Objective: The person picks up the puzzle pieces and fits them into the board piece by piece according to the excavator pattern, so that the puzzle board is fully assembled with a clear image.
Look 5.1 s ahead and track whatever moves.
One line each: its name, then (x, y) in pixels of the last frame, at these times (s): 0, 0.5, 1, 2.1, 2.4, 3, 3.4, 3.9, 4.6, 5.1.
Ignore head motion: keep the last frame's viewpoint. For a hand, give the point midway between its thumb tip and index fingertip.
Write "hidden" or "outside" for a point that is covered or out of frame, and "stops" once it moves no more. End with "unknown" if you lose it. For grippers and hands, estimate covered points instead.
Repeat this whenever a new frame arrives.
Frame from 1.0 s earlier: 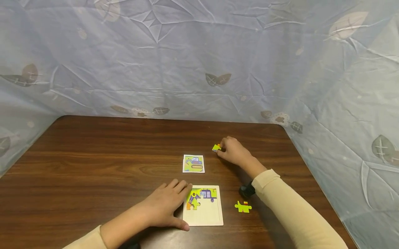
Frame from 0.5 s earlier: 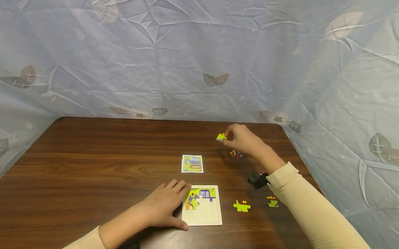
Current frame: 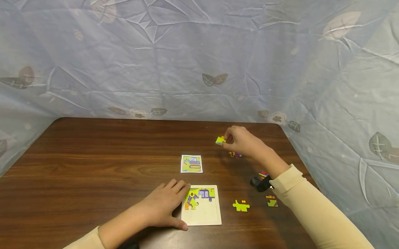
green corner puzzle piece with blue triangle and orange tab: (221, 141) (208, 157) (195, 185) (188, 215) stops
right hand: (223, 143) (211, 160) (199, 187) (193, 215) (193, 217) (190, 215) (191, 218) (190, 217) (221, 170) (235, 154)

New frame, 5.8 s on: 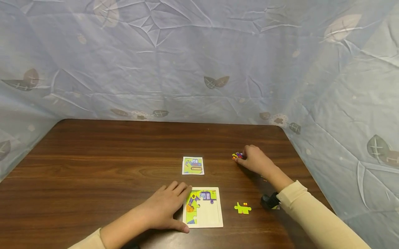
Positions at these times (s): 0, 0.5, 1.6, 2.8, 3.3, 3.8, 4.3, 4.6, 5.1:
purple, red and yellow puzzle piece with orange tab: (238, 156) (237, 155) (242, 145) (208, 189) (203, 205) stops
right hand: (239, 158) (238, 158) (244, 148) (211, 190) (206, 207) (205, 206) (201, 207) stops

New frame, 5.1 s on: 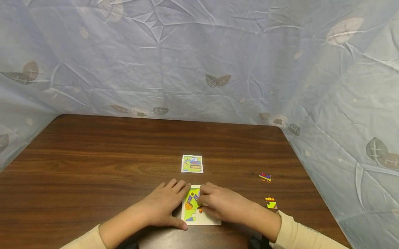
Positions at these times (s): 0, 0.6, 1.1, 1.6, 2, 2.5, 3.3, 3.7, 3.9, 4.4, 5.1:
purple and red puzzle piece with yellow-black stripe: (266, 178) (266, 178) (265, 177) (265, 177) (264, 177) (264, 177) (273, 165) (277, 159) (274, 161) (250, 175) (217, 198)
right hand: (201, 207) (226, 188) (268, 177) (268, 179) (267, 179) (266, 180) (277, 169) (280, 164) (278, 165) (255, 178) (222, 200)

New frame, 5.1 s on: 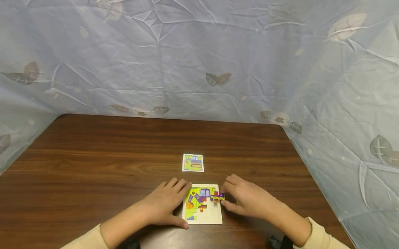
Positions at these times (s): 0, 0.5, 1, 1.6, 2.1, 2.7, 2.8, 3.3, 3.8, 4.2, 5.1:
purple and red puzzle piece with yellow-black stripe: (218, 197) (212, 203) stops
lime green puzzle piece with two tabs and red spot: (242, 206) (242, 206) (242, 206) (242, 206) (242, 206) (242, 206) (242, 206) (242, 206) (242, 206) (249, 186) (238, 192)
right hand: (223, 199) (215, 204) (215, 205) (213, 203) (211, 206) (230, 196) (236, 199) (243, 208) (244, 207) (252, 191) (240, 195)

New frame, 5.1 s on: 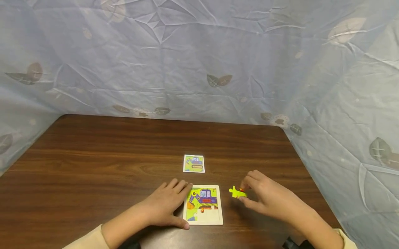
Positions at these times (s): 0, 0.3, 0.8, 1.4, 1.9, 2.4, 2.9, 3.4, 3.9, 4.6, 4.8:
lime green puzzle piece with two tabs and red spot: (238, 193) (221, 202) (203, 214) stops
right hand: (240, 196) (225, 203) (209, 214) (205, 216) (204, 219) (204, 219) (205, 219) (235, 205) (272, 203) stops

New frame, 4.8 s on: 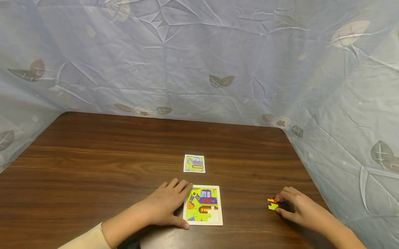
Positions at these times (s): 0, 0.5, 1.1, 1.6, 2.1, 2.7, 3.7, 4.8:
green corner puzzle piece with red-orange track band: (273, 204) (281, 197) (286, 194) (253, 201) (225, 207) (214, 214) stops
right hand: (275, 207) (283, 201) (287, 199) (256, 206) (227, 208) (216, 216) (211, 217) (211, 202)

